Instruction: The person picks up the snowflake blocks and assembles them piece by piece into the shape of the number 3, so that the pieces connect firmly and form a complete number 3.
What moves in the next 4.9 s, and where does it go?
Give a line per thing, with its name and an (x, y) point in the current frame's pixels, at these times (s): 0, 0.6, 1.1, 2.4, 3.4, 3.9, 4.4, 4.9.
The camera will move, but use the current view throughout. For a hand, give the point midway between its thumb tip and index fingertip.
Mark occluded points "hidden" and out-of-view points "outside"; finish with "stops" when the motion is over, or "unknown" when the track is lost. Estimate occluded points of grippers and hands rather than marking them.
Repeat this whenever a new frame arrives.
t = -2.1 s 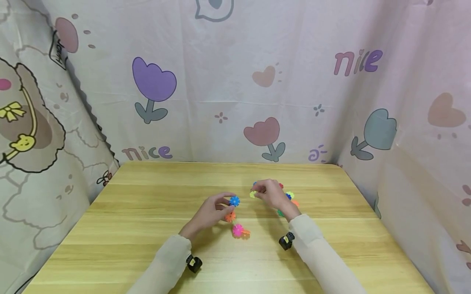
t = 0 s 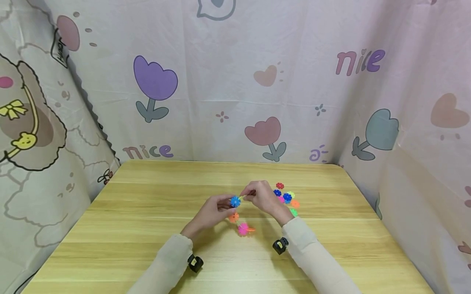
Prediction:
multicolored snowflake block chain: (234, 217) (232, 215) (230, 216) (227, 222) stops
yellow snowflake block: (242, 198) (242, 198) (241, 199) (238, 204) (236, 203) stops
right hand: (237, 199) (238, 199) (236, 200) (248, 190) (249, 196) stops

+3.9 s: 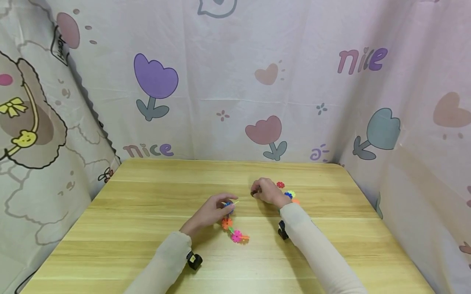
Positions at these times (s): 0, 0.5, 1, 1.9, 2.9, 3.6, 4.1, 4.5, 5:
brown snowflake block: (254, 193) (254, 192) (255, 194) (247, 194) (240, 197) (239, 199) (238, 200) (237, 200) (233, 196)
right hand: (248, 196) (248, 197) (249, 195) (239, 192) (231, 198) (232, 198) (231, 200) (230, 199) (248, 185)

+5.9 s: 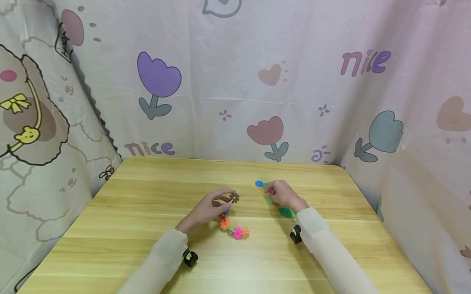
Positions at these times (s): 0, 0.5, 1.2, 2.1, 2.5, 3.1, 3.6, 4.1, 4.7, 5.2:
light green snowflake block: (270, 200) (270, 198) (267, 196) (250, 193) (245, 195) (243, 196) (242, 197) (238, 198) stops
right hand: (263, 197) (262, 200) (260, 200) (245, 196) (240, 198) (239, 200) (238, 201) (243, 198) (271, 202) (281, 212)

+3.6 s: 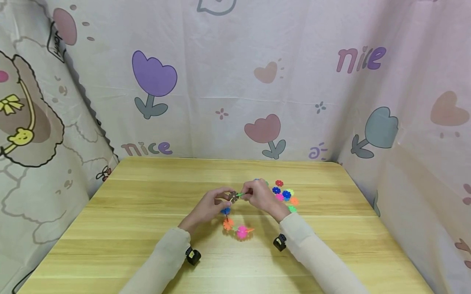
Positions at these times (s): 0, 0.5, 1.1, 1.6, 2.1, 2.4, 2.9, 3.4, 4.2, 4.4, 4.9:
teal green snowflake block: (281, 209) (281, 209) (281, 209) (281, 209) (281, 208) (280, 206) (270, 200) (259, 194) (245, 196) stops
right hand: (236, 199) (241, 196) (269, 199) (279, 209) (279, 210) (280, 209) (266, 201) (254, 194) (240, 195) stops

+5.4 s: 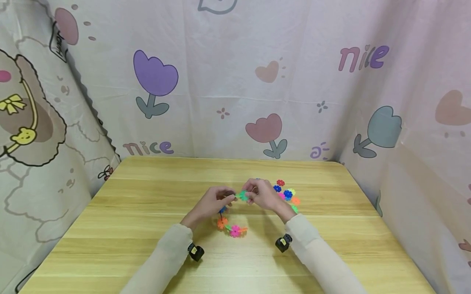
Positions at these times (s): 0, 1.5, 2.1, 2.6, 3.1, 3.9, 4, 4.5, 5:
teal green snowflake block: (243, 196) (242, 194) (238, 193) (234, 188) stops
left hand: (231, 198) (232, 198) (229, 197) (225, 192) stops
right hand: (239, 196) (238, 193) (244, 202) (242, 223) (242, 224) (240, 225) stops

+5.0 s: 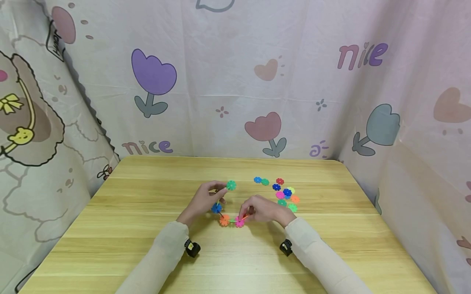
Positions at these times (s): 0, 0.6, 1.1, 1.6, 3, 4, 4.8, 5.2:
multicolored snowflake block chain: (224, 220) (223, 218) (221, 216) (221, 216) (222, 217) (221, 216) (220, 214) (220, 208)
teal green snowflake block: (231, 185) (231, 184) (229, 182) (228, 181) (229, 182) (228, 183) (222, 179) (216, 174)
left hand: (223, 190) (222, 188) (219, 186) (218, 186) (220, 187) (218, 187) (213, 183) (206, 177)
right hand: (236, 225) (235, 225) (232, 224) (231, 226) (233, 225) (233, 225) (235, 214) (235, 206)

